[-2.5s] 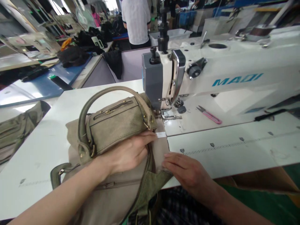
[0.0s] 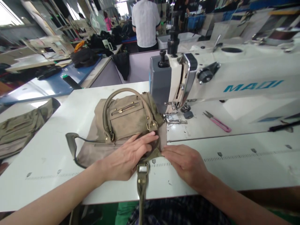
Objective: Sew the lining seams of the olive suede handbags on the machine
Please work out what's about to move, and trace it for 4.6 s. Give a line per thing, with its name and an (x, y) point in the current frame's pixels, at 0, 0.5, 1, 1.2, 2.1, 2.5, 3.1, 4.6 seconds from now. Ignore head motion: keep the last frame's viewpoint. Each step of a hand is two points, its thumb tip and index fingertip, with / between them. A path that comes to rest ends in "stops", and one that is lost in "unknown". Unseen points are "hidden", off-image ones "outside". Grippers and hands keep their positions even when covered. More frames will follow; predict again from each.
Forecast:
olive suede handbag: (124, 133) (124, 135) (123, 136) (122, 135) (125, 129) (126, 124) (127, 120) (54, 170)
left hand: (135, 160)/(155, 149) (145, 156)/(158, 152) (144, 157)/(157, 152) (144, 158)/(158, 151) (142, 148)/(159, 131) (156, 147)/(166, 142) (156, 136)/(164, 132) (98, 133)/(107, 127)
right hand: (168, 154)/(160, 154) (175, 141)/(166, 140) (168, 139)/(163, 138) (168, 142)/(162, 144) (169, 134)/(165, 136) (175, 144)/(163, 141) (174, 137)/(163, 132) (131, 122)/(120, 122)

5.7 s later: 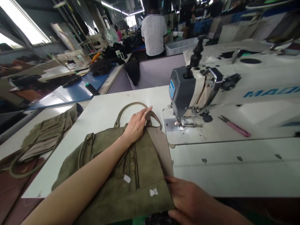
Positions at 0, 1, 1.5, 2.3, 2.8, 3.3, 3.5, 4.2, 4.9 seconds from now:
olive suede handbag: (120, 175) (120, 175) (118, 175) (117, 175) (134, 134) (140, 151) (141, 152) (144, 140) (127, 159)
left hand: (143, 122)/(150, 113) (160, 138)/(161, 129) (163, 139)/(159, 133) (163, 138)/(159, 134) (167, 113)/(165, 111) (175, 122)/(174, 117) (175, 121)/(175, 117) (167, 114)/(168, 111) unknown
right hand: (166, 210)/(161, 204) (189, 179)/(173, 162) (174, 181)/(167, 178) (176, 201)/(163, 188) (180, 148)/(170, 147) (194, 162)/(180, 159) (195, 162)/(181, 158) (194, 159)/(178, 151) (195, 169)/(176, 155)

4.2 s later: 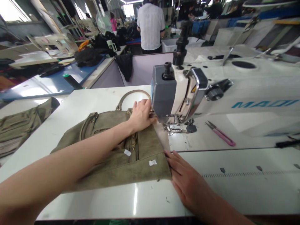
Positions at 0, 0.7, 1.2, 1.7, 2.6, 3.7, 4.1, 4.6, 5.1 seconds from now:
olive suede handbag: (120, 149) (90, 177) (95, 181) (101, 189) (102, 188) (109, 185) (108, 168) (109, 151) (109, 180)
right hand: (174, 173)/(158, 163) (174, 185)/(155, 168) outside/(149, 212) (181, 201)/(169, 183) (166, 211)/(154, 206) (184, 224)/(165, 209) (177, 185)/(162, 177) (173, 164)/(161, 158) (174, 189)/(157, 176)

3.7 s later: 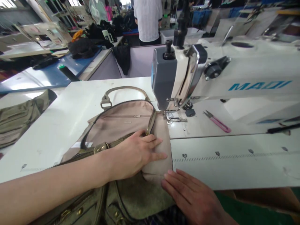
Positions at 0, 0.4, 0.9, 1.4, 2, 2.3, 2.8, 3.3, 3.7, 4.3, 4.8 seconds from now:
olive suede handbag: (112, 166) (111, 151) (111, 136) (112, 161) (110, 163) (111, 165) (110, 166) (112, 158) (111, 141) (118, 133) (116, 155)
left hand: (150, 163)/(167, 156) (147, 148)/(163, 143) (147, 128)/(138, 131) (157, 165)/(162, 158) (139, 151)/(161, 139) (139, 151)/(160, 139) (142, 151)/(162, 141) (141, 152)/(162, 138) (139, 134)/(161, 123) (165, 161)/(149, 155) outside/(167, 166)
right hand: (181, 194)/(164, 185) (175, 165)/(161, 159) (172, 148)/(161, 144) (172, 169)/(157, 159) (180, 157)/(167, 145) (176, 154)/(164, 145) (171, 162)/(161, 162) (175, 168)/(161, 163) (169, 146)/(160, 144) (172, 138)/(158, 132) (171, 176)/(166, 184)

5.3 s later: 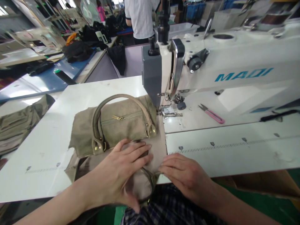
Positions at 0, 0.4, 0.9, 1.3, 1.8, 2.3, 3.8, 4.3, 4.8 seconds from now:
olive suede handbag: (115, 150) (116, 150) (118, 140) (120, 125) (121, 119) (123, 107) (102, 76) hidden hidden
olive suede handbag: (20, 125) (20, 125) (20, 125) (20, 125) (20, 125) (20, 125) (20, 125) (18, 129) outside
left hand: (144, 204)/(153, 158) (137, 196)/(155, 158) (146, 174)/(159, 145) (149, 145)/(159, 134) (150, 136)/(159, 133) (149, 121)/(157, 118) (43, 118)/(39, 110) outside unknown
right hand: (166, 173)/(157, 173) (169, 173)/(160, 177) (168, 152)/(161, 156) (167, 145)/(158, 143) (166, 135)/(157, 131) (166, 130)/(159, 120) unknown

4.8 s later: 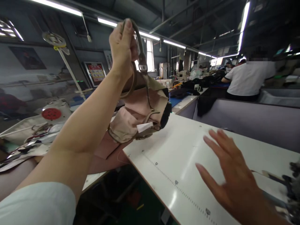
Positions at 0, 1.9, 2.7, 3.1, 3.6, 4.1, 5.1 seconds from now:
olive suede handbag: (140, 106) (167, 168) (200, 176) (204, 196) (222, 194) (136, 167) (168, 194)
right hand: (197, 153)/(205, 127) (212, 118)/(208, 122) (217, 138)/(211, 140) (224, 152)/(209, 144) unknown

